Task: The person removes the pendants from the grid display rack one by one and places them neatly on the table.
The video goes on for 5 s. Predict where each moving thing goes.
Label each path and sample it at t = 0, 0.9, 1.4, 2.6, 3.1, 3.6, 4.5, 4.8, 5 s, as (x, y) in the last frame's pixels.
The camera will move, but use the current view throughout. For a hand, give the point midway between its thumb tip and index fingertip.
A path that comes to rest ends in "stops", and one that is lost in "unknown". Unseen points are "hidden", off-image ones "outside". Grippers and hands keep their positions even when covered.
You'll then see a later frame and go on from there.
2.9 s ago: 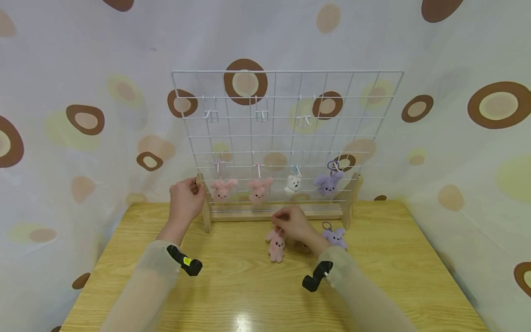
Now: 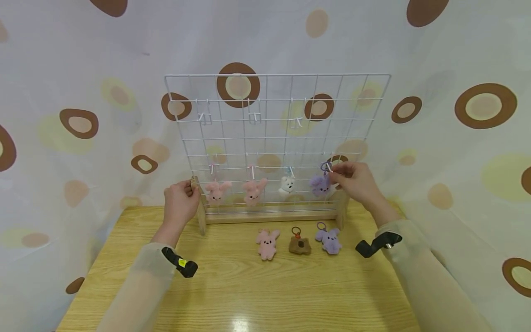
purple plush bunny pendant: (322, 186) (321, 186) (321, 186) (324, 195) (316, 206) (309, 217) (281, 243) (268, 251) (261, 255)
right hand: (333, 173) (332, 169) (331, 170) (337, 178) (328, 190) (320, 202) (292, 226) (280, 234) (271, 237)

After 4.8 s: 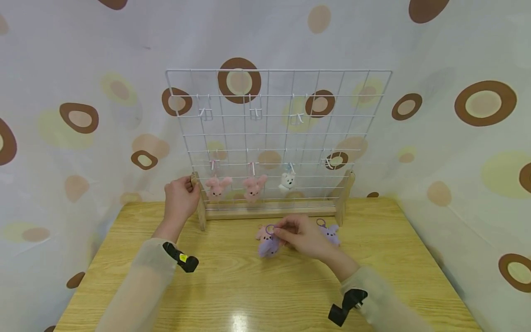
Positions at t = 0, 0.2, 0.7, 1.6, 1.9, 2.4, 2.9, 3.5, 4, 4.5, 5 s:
purple plush bunny pendant: (269, 247) (261, 251) (246, 259) (242, 249) (243, 247) (244, 242) stops
right hand: (280, 230) (271, 233) (256, 240) (251, 227) (253, 224) (253, 219) (253, 219) (264, 210) (278, 201) (294, 187) (299, 176)

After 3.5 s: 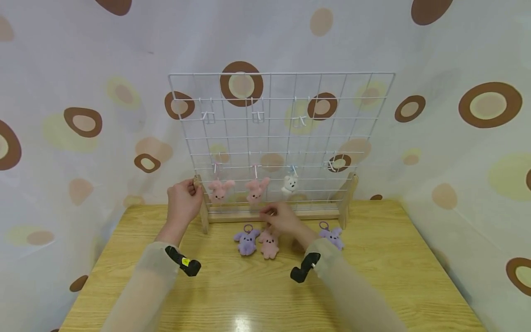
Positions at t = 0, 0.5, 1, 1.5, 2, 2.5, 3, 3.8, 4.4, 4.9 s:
white plush bear pendant: (290, 184) (290, 184) (290, 184) (290, 184) (289, 185) (289, 185) (290, 189) (294, 193) (293, 188) (296, 193)
right hand: (267, 213) (280, 203) (297, 190) (302, 179) (297, 175) (295, 172) (296, 173) (302, 179) (303, 173) (308, 178)

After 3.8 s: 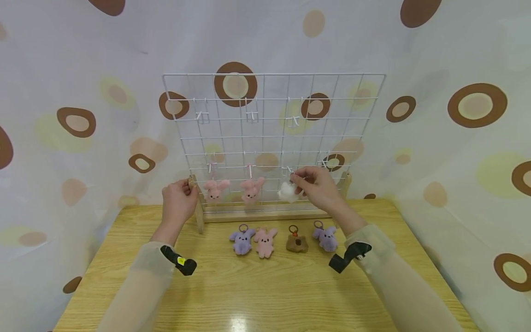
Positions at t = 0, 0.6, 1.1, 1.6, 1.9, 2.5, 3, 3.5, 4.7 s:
white plush bear pendant: (288, 192) (287, 187) (290, 192) (306, 211) (314, 221) (329, 242) (337, 254) (347, 270) (334, 268)
right hand: (296, 178) (297, 172) (302, 177) (316, 195) (325, 207) (339, 227) (347, 239) (353, 254) (341, 253)

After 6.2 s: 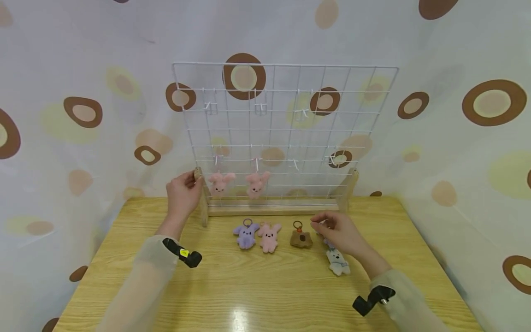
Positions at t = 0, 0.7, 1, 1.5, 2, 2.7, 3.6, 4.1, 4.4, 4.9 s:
pink plush bunny pendant: (257, 184) (257, 184) (257, 184) (257, 184) (254, 186) (254, 187) (261, 201) (275, 211) (280, 219) (298, 234)
right hand: (316, 222) (286, 198) (276, 189) (265, 181) (263, 171) (264, 166) (267, 178) (280, 188) (289, 195) (306, 210)

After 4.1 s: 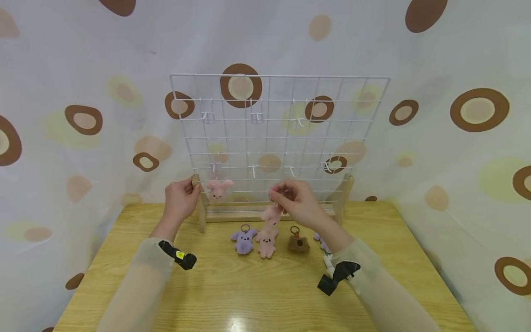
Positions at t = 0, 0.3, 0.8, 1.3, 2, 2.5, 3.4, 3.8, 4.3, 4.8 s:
pink plush bunny pendant: (271, 217) (277, 224) (295, 239) (306, 248) (311, 262) (315, 276) (308, 276) (306, 275) (305, 274) (302, 272)
right hand: (276, 194) (285, 201) (302, 215) (313, 227) (320, 241) (326, 255) (309, 244) (302, 242) (300, 237) (301, 241)

